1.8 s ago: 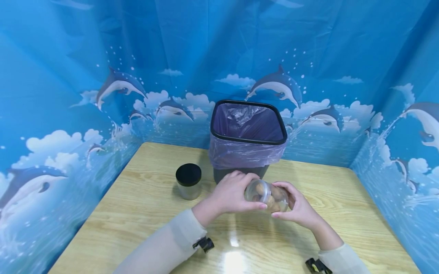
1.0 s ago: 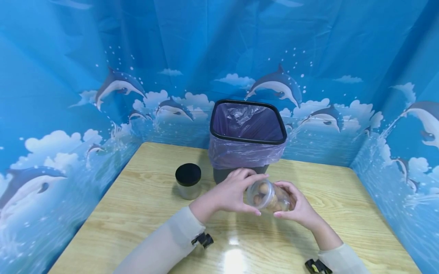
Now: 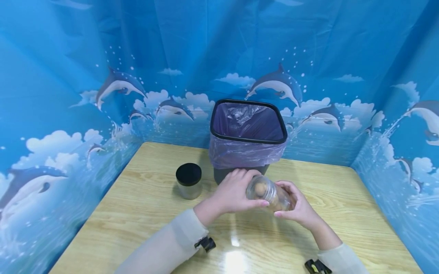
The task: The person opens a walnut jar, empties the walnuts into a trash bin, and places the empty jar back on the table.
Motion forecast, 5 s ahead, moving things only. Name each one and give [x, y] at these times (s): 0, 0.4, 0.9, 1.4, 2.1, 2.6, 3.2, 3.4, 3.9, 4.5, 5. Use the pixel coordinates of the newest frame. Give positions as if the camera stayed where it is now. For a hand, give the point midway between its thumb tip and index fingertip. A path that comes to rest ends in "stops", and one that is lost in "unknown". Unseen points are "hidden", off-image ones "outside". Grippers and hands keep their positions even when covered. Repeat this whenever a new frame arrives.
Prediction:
clear round jar lid: [259, 190] [260, 190] [261, 188] [257, 190] [245, 193] [241, 198] [240, 201] [239, 203] [237, 208] [233, 213] [234, 216]
left hand: [263, 190] [264, 189] [264, 188] [260, 188] [247, 194] [243, 200] [244, 201] [244, 203] [240, 207] [235, 211] [232, 215]
right hand: [275, 199] [276, 199] [277, 198] [279, 198] [281, 197] [285, 197] stops

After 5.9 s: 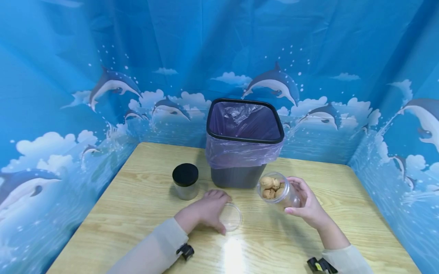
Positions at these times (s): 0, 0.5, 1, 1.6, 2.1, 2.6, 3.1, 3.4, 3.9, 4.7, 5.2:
clear plastic jar: [279, 191] [280, 191] [281, 190] [282, 189] [283, 189] [282, 189] [282, 189] [282, 189] [285, 187] [292, 177] [297, 164]
bunch of walnuts: [272, 187] [274, 187] [274, 186] [275, 185] [276, 185] [276, 185] [276, 185] [276, 185] [279, 182] [287, 171] [292, 158]
left hand: [229, 216] [229, 210] [231, 200] [234, 193] [233, 177] [230, 158] [231, 140] stops
right hand: [285, 195] [286, 195] [287, 193] [288, 192] [289, 192] [288, 192] [288, 192] [288, 192] [291, 190] [299, 179] [303, 166]

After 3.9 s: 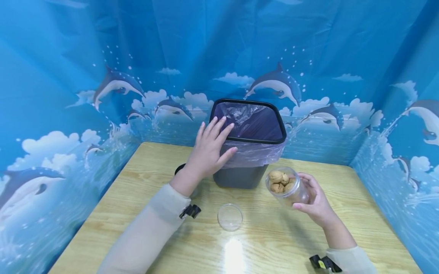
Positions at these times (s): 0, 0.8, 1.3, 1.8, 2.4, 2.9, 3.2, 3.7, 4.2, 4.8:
clear plastic jar: [287, 187] [294, 177] [300, 165] [304, 145] [302, 125] [299, 117] [296, 114] [292, 112] stops
bunch of walnuts: [281, 182] [290, 171] [294, 159] [299, 138] [297, 121] [293, 113] [290, 111] [288, 113] [287, 115] [286, 117]
right hand: [293, 190] [301, 179] [306, 167] [311, 145] [309, 127] [305, 117] [301, 113] [296, 112] [295, 114] [292, 112]

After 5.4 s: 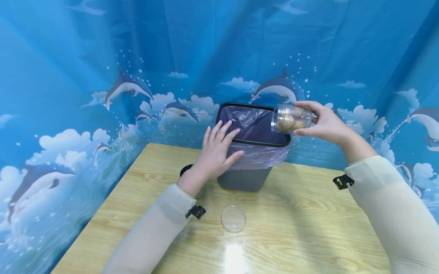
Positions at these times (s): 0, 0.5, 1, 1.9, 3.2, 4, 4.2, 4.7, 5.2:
clear plastic jar: [292, 119] [291, 120] [289, 120] [286, 120] [285, 120] [285, 120] [286, 112] [286, 118] [285, 119]
bunch of walnuts: [288, 121] [288, 122] [286, 123] [273, 125] hidden hidden hidden hidden hidden
right hand: [294, 117] [292, 117] [289, 118] [287, 118] [285, 118] [285, 119] [286, 112] [285, 119] [284, 119]

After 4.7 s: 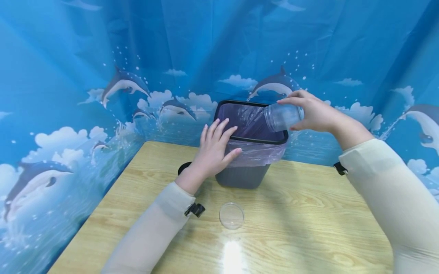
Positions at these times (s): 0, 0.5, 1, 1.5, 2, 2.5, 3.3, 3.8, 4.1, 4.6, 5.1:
clear plastic jar: [284, 116] [283, 117] [282, 108] [283, 117] [284, 117] [285, 117] [288, 119] [294, 119] [297, 120] [303, 124] [307, 129]
right hand: [283, 116] [282, 117] [282, 108] [282, 117] [283, 117] [284, 117] [288, 119] [295, 120] [297, 121] [303, 124] [309, 132]

